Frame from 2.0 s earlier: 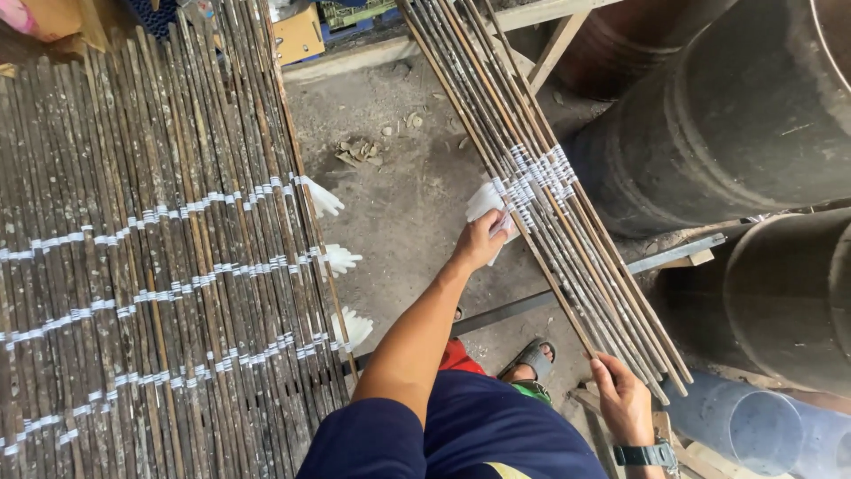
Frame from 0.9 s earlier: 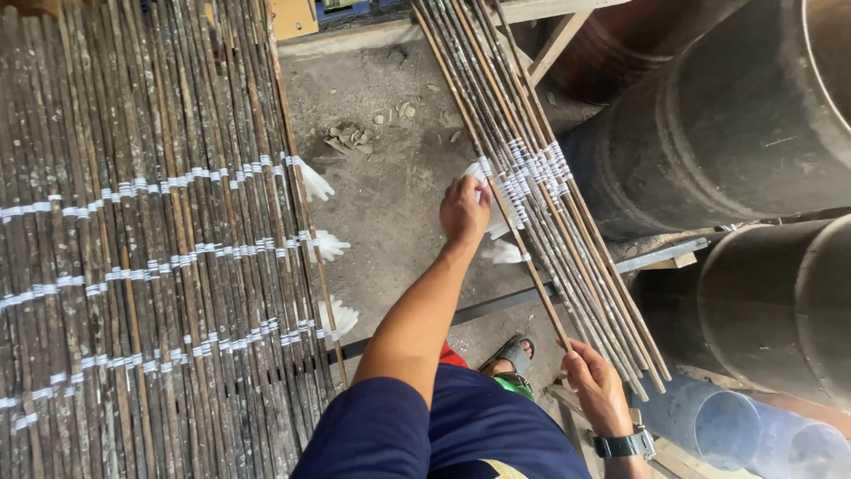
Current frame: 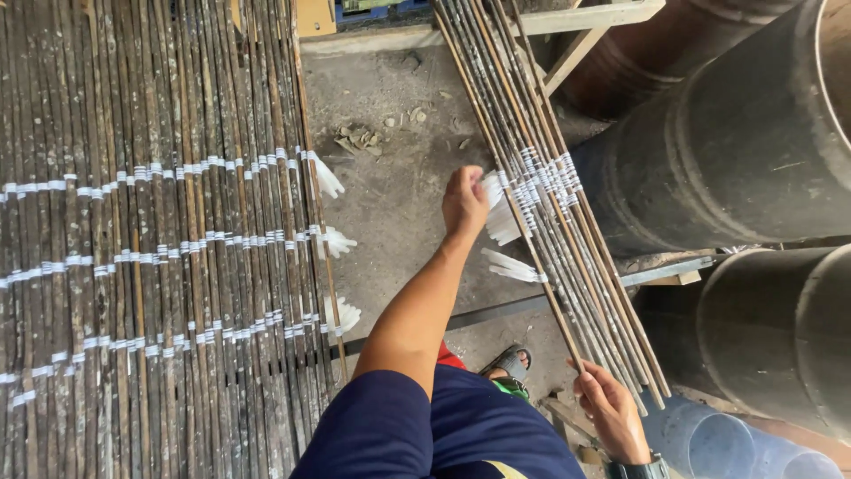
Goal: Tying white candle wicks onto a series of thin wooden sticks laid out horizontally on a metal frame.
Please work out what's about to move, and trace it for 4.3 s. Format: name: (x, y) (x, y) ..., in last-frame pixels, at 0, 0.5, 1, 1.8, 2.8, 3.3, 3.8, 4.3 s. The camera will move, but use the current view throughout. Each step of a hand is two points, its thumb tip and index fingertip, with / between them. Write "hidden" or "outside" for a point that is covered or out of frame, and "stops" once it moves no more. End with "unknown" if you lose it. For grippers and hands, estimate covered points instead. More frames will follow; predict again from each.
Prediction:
light brown wooden stick with white wicks: (501, 184) (506, 194) (503, 203) (503, 209) stops
left hand: (480, 188)/(483, 174) (490, 166)/(486, 169) (475, 182)/(483, 176) (489, 217)/(497, 211) (486, 187)/(483, 185) (465, 156)/(459, 160) (457, 165)/(461, 152) (468, 171)/(461, 144)
right hand: (583, 371)/(568, 361) (595, 399)/(577, 389) (592, 410)/(574, 396) (597, 407)/(579, 393) stops

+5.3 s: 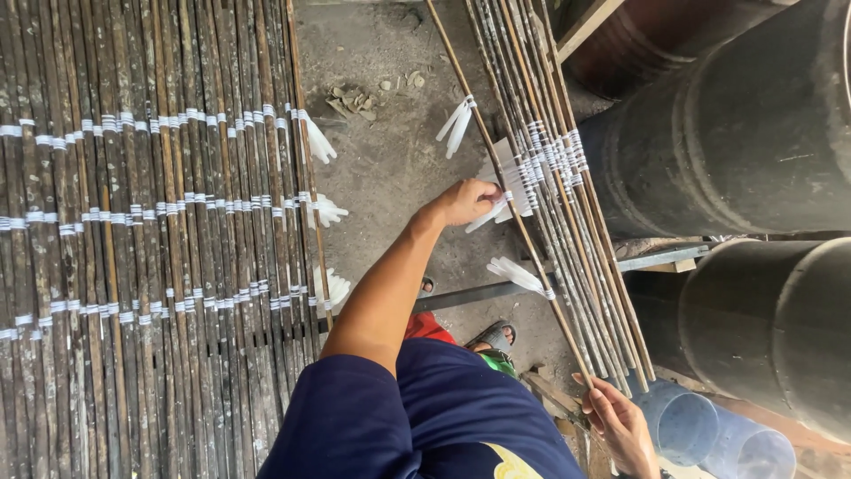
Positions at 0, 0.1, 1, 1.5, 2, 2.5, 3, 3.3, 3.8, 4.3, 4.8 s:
light brown wooden stick with white wicks: (507, 193) (507, 192) (502, 184) (500, 177) (498, 180) (483, 182) (394, 195) (351, 208) (355, 227) (341, 230) (313, 188)
left hand: (490, 202)/(497, 206) (493, 207)/(495, 206) (492, 188)/(486, 173) (536, 287)/(525, 281) (524, 277)/(510, 282) (539, 351)/(525, 363) (405, 373)/(404, 375) (383, 401)/(367, 387) (383, 426)/(377, 388) (385, 398)/(361, 391) (384, 188)/(352, 168)
right hand: (594, 391)/(575, 377) (594, 391)/(575, 377) (592, 386)/(575, 373) (587, 380)/(574, 365) (578, 381)/(567, 366) (557, 416)/(546, 376) (630, 430)/(625, 405) (652, 448)/(645, 423) outside/(664, 451) outside (676, 423)/(654, 402)

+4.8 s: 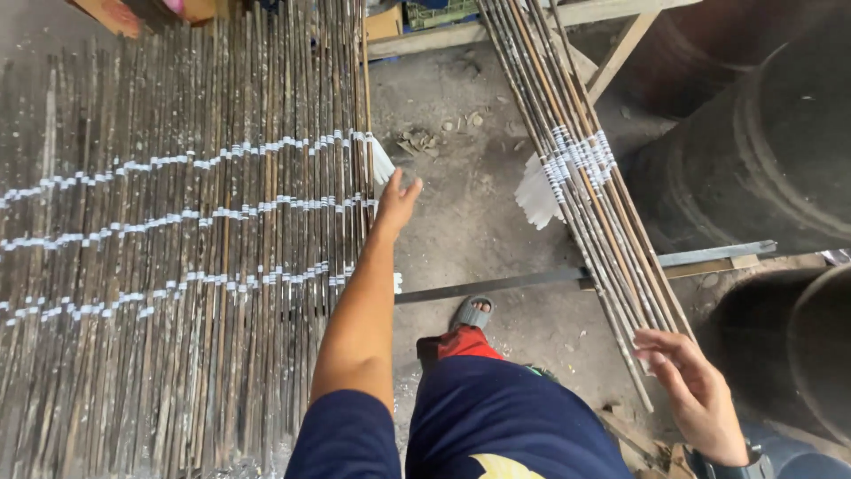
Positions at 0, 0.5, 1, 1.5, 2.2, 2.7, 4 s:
dark wooden stick with white wicks: (553, 181) (553, 181) (520, 185) (500, 158) stops
left hand: (416, 181)/(394, 170) (475, 200)/(478, 197) (539, 208)/(540, 219) (488, 171)/(488, 166) (506, 188)/(499, 185) (503, 201)/(508, 205) (504, 190)/(506, 188)
right hand: (654, 355)/(638, 341) (602, 336)/(612, 317) (592, 338)/(594, 346) (588, 320)/(592, 321) (571, 308)/(563, 312) (566, 300)/(559, 303) (562, 303)/(554, 306)

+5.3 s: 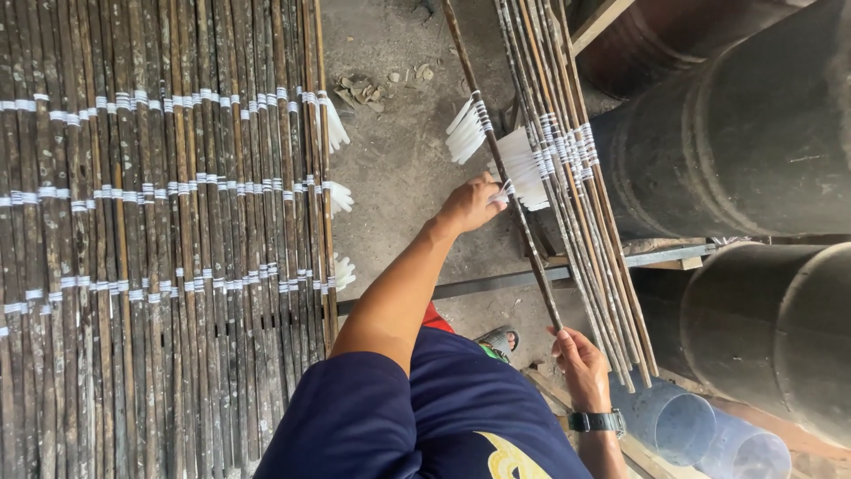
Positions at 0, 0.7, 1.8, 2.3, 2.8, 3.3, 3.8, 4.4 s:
dark wooden stick with white wicks: (497, 156) (498, 152) (495, 158) (496, 161) (499, 173) stops
left hand: (504, 206)/(495, 201) (495, 210)/(495, 210) (520, 246)/(517, 250) (519, 247)/(506, 250) (490, 163)/(474, 152) (499, 183)/(488, 177) (489, 198)/(504, 189) (493, 182)/(492, 181)
right hand: (562, 333)/(548, 331) (569, 334)/(554, 331) (565, 332)/(551, 329) (560, 344)/(549, 339) (564, 358)/(549, 354) (578, 354)/(562, 351) stops

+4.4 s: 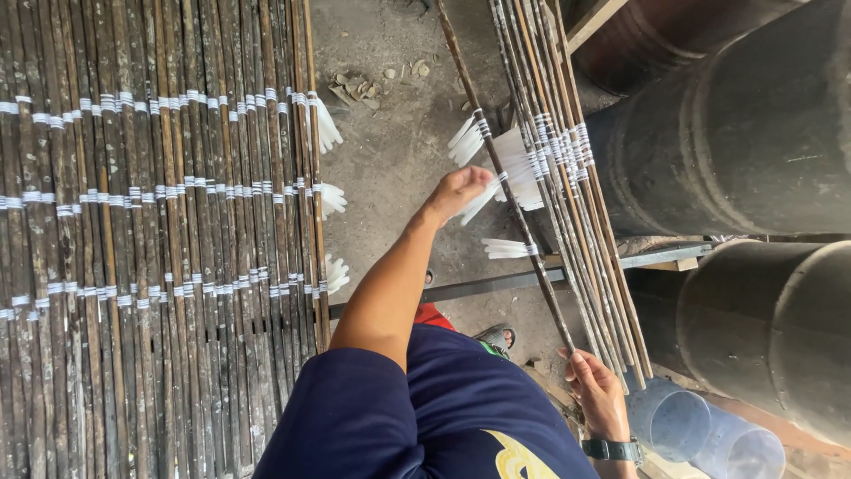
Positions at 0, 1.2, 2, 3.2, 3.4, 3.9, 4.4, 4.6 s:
dark wooden stick with white wicks: (500, 170) (499, 170) (501, 177) (361, 181) (337, 192) (337, 190) (324, 184) (328, 188)
left hand: (488, 182)/(487, 181) (472, 141)/(472, 115) (485, 202)/(498, 198) (394, 359)/(392, 360) (379, 389)/(362, 378) (377, 403)/(372, 360) (423, 349)/(408, 343) (515, 331)/(494, 330)
right hand: (575, 356)/(560, 352) (566, 356)/(550, 351) (563, 359)/(547, 356) (616, 450)/(595, 434) (618, 460)/(597, 443) (628, 455)/(608, 436) (644, 414)/(637, 395) (625, 395)/(628, 380)

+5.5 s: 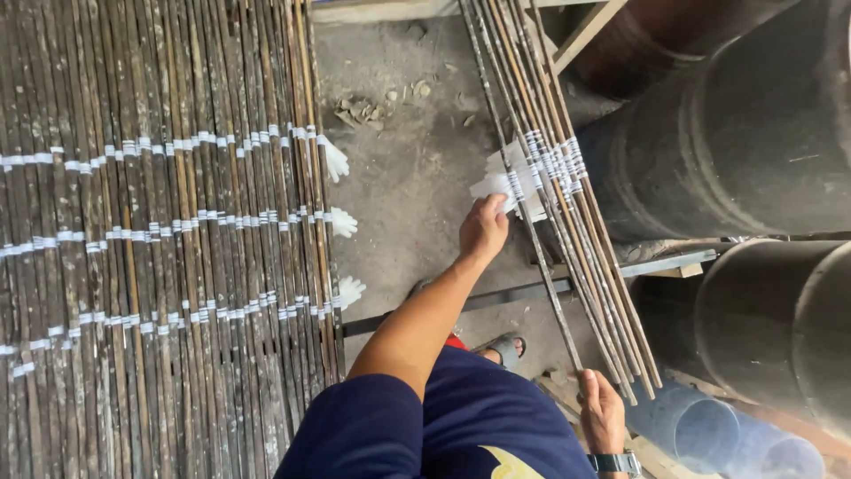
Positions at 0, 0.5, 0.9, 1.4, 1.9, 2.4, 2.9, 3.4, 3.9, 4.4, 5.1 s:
left hand: (499, 212)/(505, 197) (517, 223)/(512, 222) (519, 251)/(526, 255) (498, 204)/(501, 198) (496, 180)/(494, 170) (499, 188)/(497, 185) (508, 224)/(511, 224) (504, 227)/(506, 233) (479, 166)/(485, 146) (494, 164)/(489, 168) (476, 133)/(476, 142)
right hand: (589, 368)/(572, 381) (581, 351)/(560, 360) (578, 343)/(556, 352) (574, 347)/(552, 355) (570, 349)/(547, 360) (572, 348)/(550, 359) (575, 347)/(552, 356) (573, 350)/(550, 359) (577, 357)/(553, 368) (585, 368)/(564, 376) (583, 373)/(562, 383)

